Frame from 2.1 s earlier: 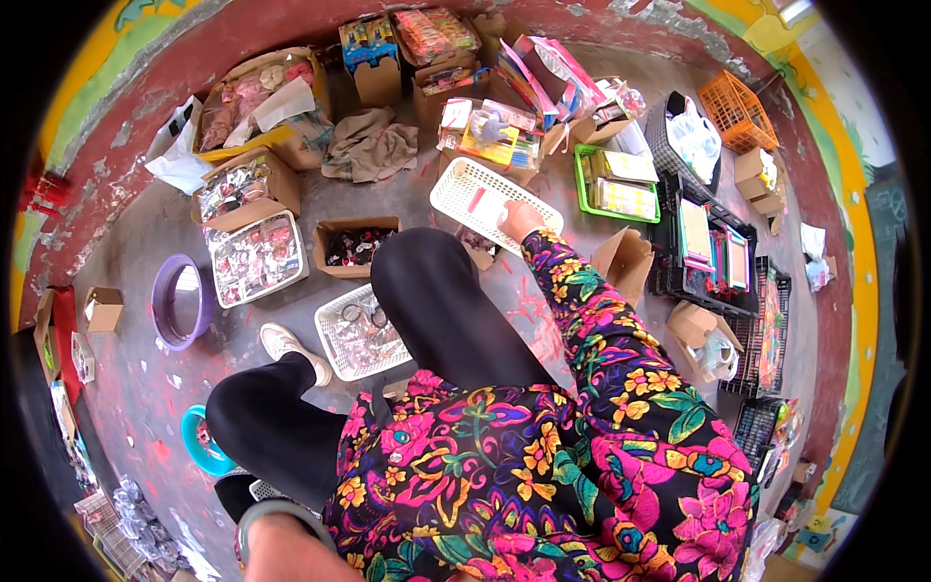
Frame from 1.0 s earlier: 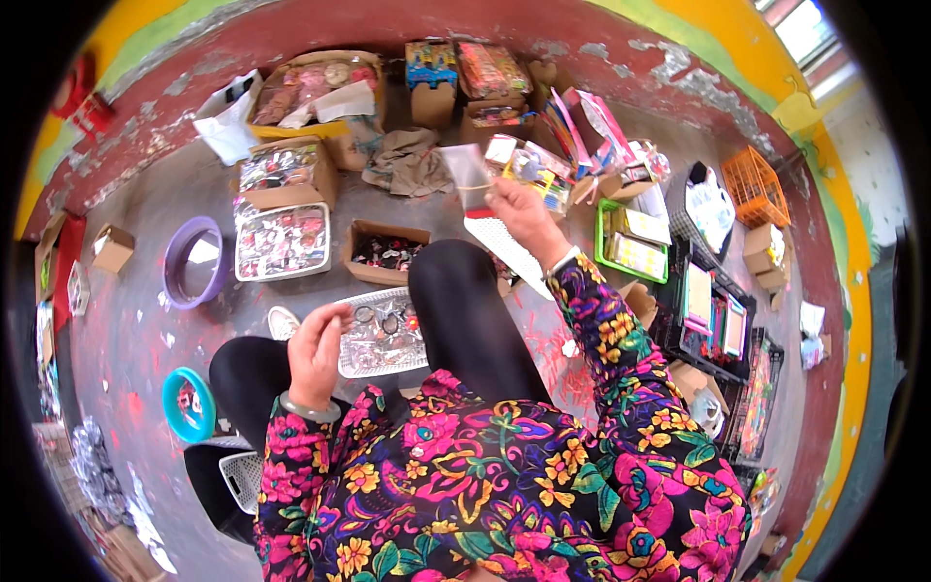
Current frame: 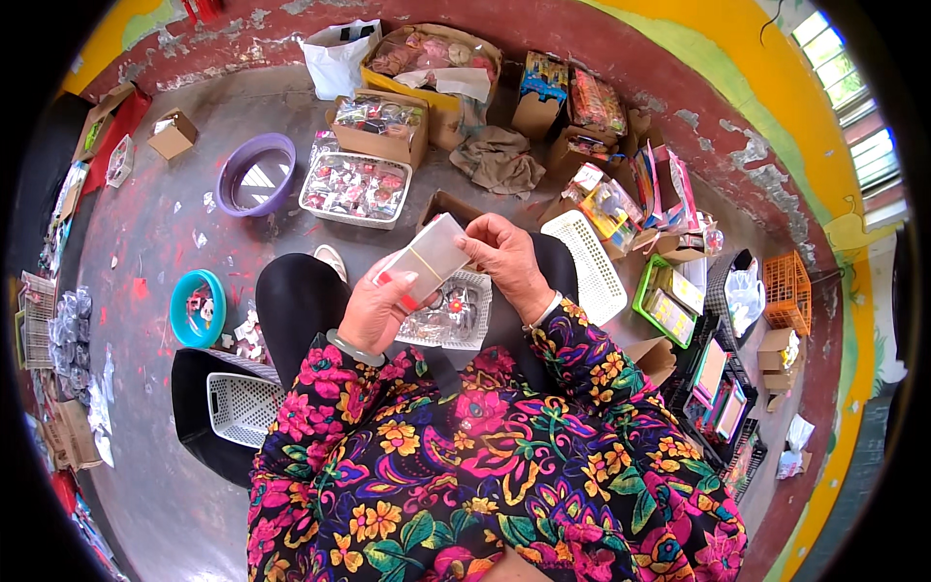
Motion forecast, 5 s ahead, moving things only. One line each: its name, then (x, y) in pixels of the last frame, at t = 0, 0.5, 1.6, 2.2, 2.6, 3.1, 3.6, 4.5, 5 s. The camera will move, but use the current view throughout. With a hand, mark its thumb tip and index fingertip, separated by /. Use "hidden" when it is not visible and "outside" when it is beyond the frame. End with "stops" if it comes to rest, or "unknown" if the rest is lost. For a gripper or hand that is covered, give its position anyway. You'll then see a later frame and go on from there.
banded stack of clear zip bags with red strips: (422, 263) (424, 267) (432, 292) (426, 291) (429, 293) (431, 293) (431, 294) (417, 285) (532, 203)
single clear zip bag with red strip: hidden hidden hidden hidden hidden hidden hidden (501, 291) (576, 277)
left hand: (410, 273)/(421, 249) (412, 277)/(420, 253) (426, 280)/(437, 270) (420, 278)/(431, 270) (428, 282)/(435, 273) (438, 298)/(438, 271) (441, 302)/(441, 273) (426, 304)/(427, 271) (411, 286)/(414, 268)
right hand: (462, 240)/(462, 235) (466, 243)/(470, 238) (449, 256)/(458, 261) (448, 265)/(457, 258) (447, 266)/(446, 257) (453, 259)/(450, 252) (458, 247)/(453, 252) (493, 218)/(482, 227) (575, 202)/(573, 201)

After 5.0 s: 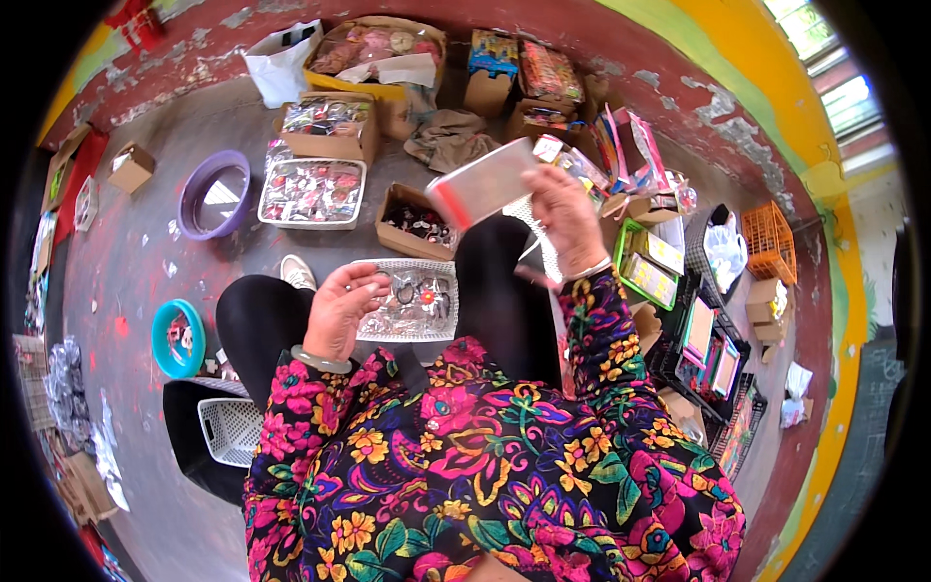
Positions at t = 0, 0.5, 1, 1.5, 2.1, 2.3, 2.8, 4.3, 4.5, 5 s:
banded stack of clear zip bags with red strips: (484, 183) (548, 240) (548, 240) hidden hidden hidden hidden hidden hidden hidden
single clear zip bag with red strip: (540, 255) (558, 276) (605, 199) (353, 235) (368, 239) (382, 227) (382, 237) (403, 231) (420, 231) (400, 230)
left hand: (370, 286)/(372, 268) (367, 292)/(374, 282) (370, 289)/(378, 281) (347, 268)/(354, 246) (354, 237)/(370, 234) (372, 221)/(384, 217) (378, 228)/(385, 228) (375, 236)/(385, 220) (369, 228)/(372, 211) (374, 229)/(378, 228)
right hand: (529, 177)/(527, 175) (569, 250)/(567, 249) (612, 197)/(589, 196) (400, 228)/(392, 228) (383, 221)/(378, 210) (386, 208)/(385, 215) (391, 219)/(390, 221) (408, 214)/(402, 212) (425, 215)/(415, 213) (400, 203)/(394, 198)

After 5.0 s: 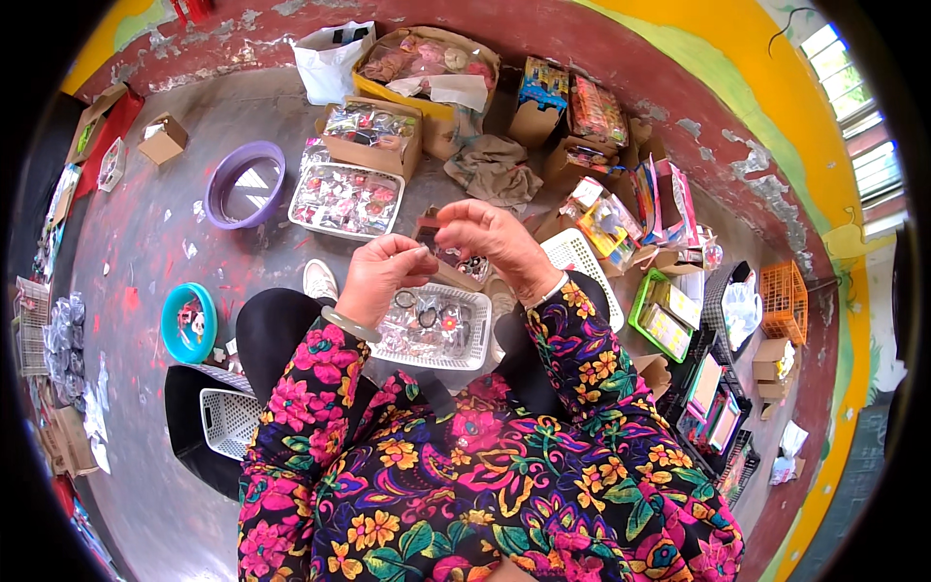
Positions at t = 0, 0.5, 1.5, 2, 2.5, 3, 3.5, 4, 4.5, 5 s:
single clear zip bag with red strip: (445, 255) (448, 239) (432, 265) (436, 267) (439, 270) (440, 276) (436, 270) (431, 263) stops
left hand: (419, 249)/(422, 250) (410, 244)/(414, 243) (417, 262)/(424, 243) (425, 262)/(438, 254) (428, 267)/(444, 256) (427, 273)/(447, 264) (444, 284)/(458, 266) (421, 246)/(435, 249) (427, 251)/(434, 252) (419, 246)/(431, 247)
right hand: (450, 229)/(443, 222) (479, 194)/(469, 210) (446, 270)/(445, 267) (447, 265)/(454, 263) (446, 267)/(452, 257) (446, 271)/(445, 259) (444, 283)/(443, 260) (446, 261)/(448, 254) (446, 254)/(446, 252) (447, 242)/(443, 245)

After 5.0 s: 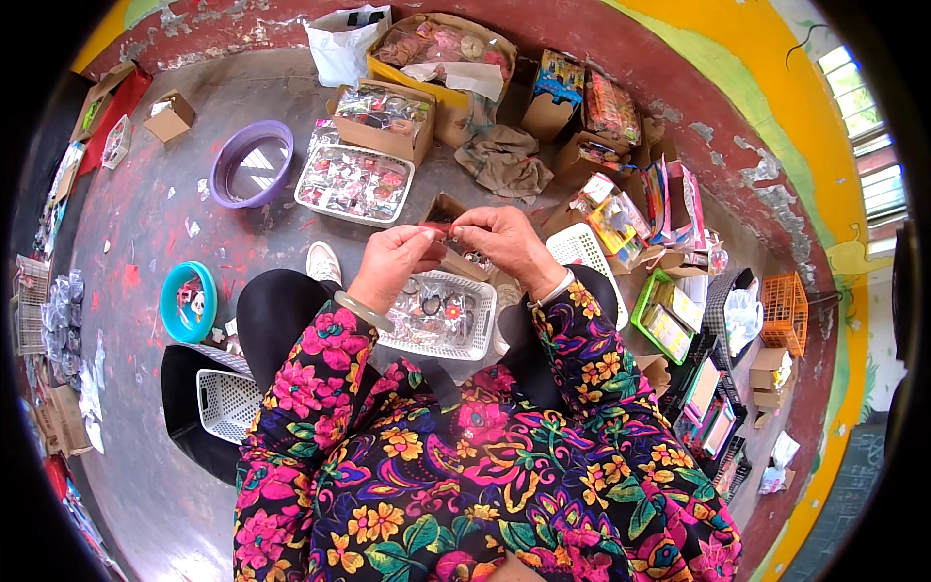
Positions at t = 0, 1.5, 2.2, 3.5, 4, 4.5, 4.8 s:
single clear zip bag with red strip: (447, 249) (441, 245) (421, 241) (388, 184) (386, 203) (409, 196) (415, 197)
black hair ties with red ornament: hidden hidden hidden hidden hidden (466, 199) (492, 184)
left hand: (430, 232)/(441, 234) (432, 236)/(447, 232) (419, 230)/(425, 222) (376, 179)/(386, 171) (372, 201)/(385, 196) (394, 191)/(405, 187) (404, 194)/(412, 194)
right hand: (459, 230)/(454, 233) (456, 231)/(451, 225) (440, 231)/(436, 220) (459, 219)/(465, 219) (468, 248)/(469, 247) (471, 191)/(471, 201) (498, 183)/(494, 180)

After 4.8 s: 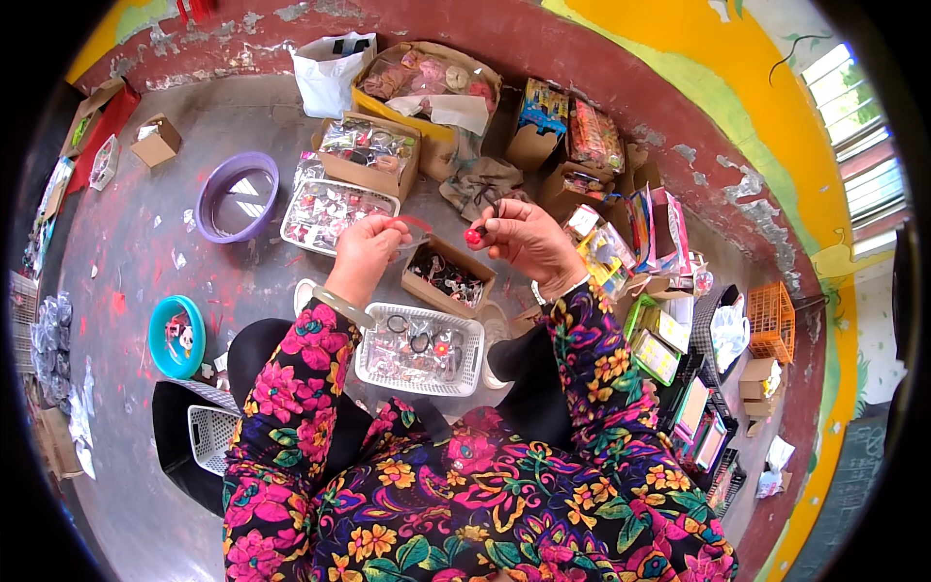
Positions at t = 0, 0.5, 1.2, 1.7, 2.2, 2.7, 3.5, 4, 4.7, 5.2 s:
single clear zip bag with red strip: (407, 234) (425, 244) (431, 258) stops
black hair ties with red ornament: (484, 221) (494, 211) (450, 250) (455, 250) (440, 238) (443, 234) (444, 250) (443, 255) stops
left hand: (397, 231)/(405, 231) (416, 236)/(424, 238) (427, 248)/(433, 249) (434, 242)/(448, 243) (434, 235)/(445, 246) (430, 239)/(446, 244) (433, 235)/(451, 241) (432, 236)/(451, 237) (436, 239)/(454, 243) (429, 235)/(447, 236)
right hand: (491, 220)/(486, 218) (491, 220)/(483, 205) (452, 244)/(441, 239) (456, 253)/(450, 246) (457, 243)/(451, 229) (457, 233)/(461, 231) (447, 267)/(445, 250) (463, 246)/(460, 235) (464, 245)/(457, 234) (468, 252)/(467, 242)

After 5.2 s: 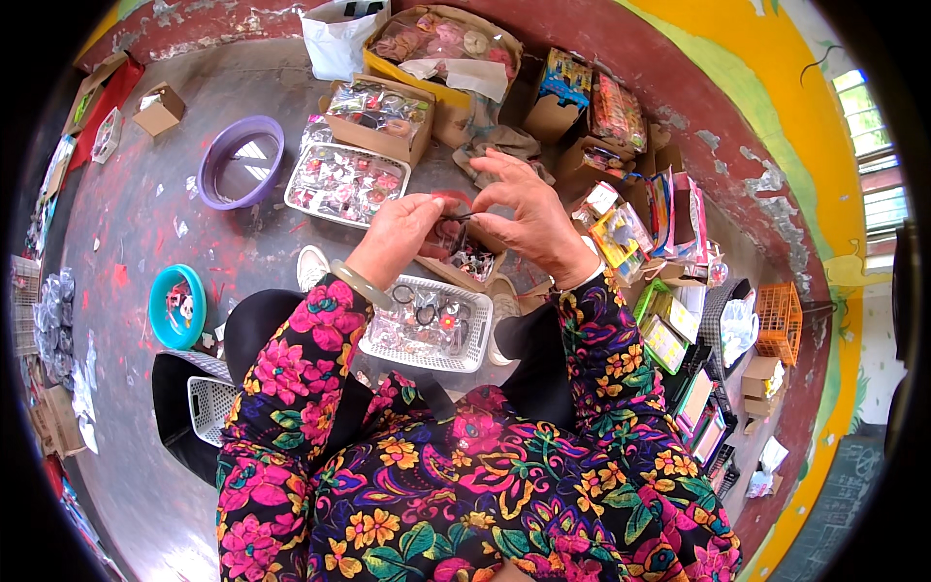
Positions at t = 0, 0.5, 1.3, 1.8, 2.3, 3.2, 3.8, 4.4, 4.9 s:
single clear zip bag with red strip: (444, 224) (451, 231) (444, 221) (443, 209) (446, 209) (450, 174) (458, 171) (445, 171) (457, 176)
black hair ties with red ornament: (451, 227) (452, 237) (444, 230) (446, 216) (452, 217) (449, 181) (456, 180) (444, 177) (456, 181)
left hand: (441, 201)/(460, 204) (449, 212)/(465, 215) (438, 198)/(458, 200) (431, 189)/(449, 189) (442, 195)/(453, 197) (452, 214)/(453, 213) (445, 210)/(448, 207) (445, 213)/(447, 204) (458, 231)/(456, 220)
right hand: (482, 221)/(481, 211) (474, 224)/(473, 221) (461, 230)/(454, 217) (465, 201)/(464, 195) (476, 186)/(472, 188) (475, 179)/(474, 176) (471, 193)/(468, 188) (469, 193)/(471, 201) (455, 208)/(463, 215)

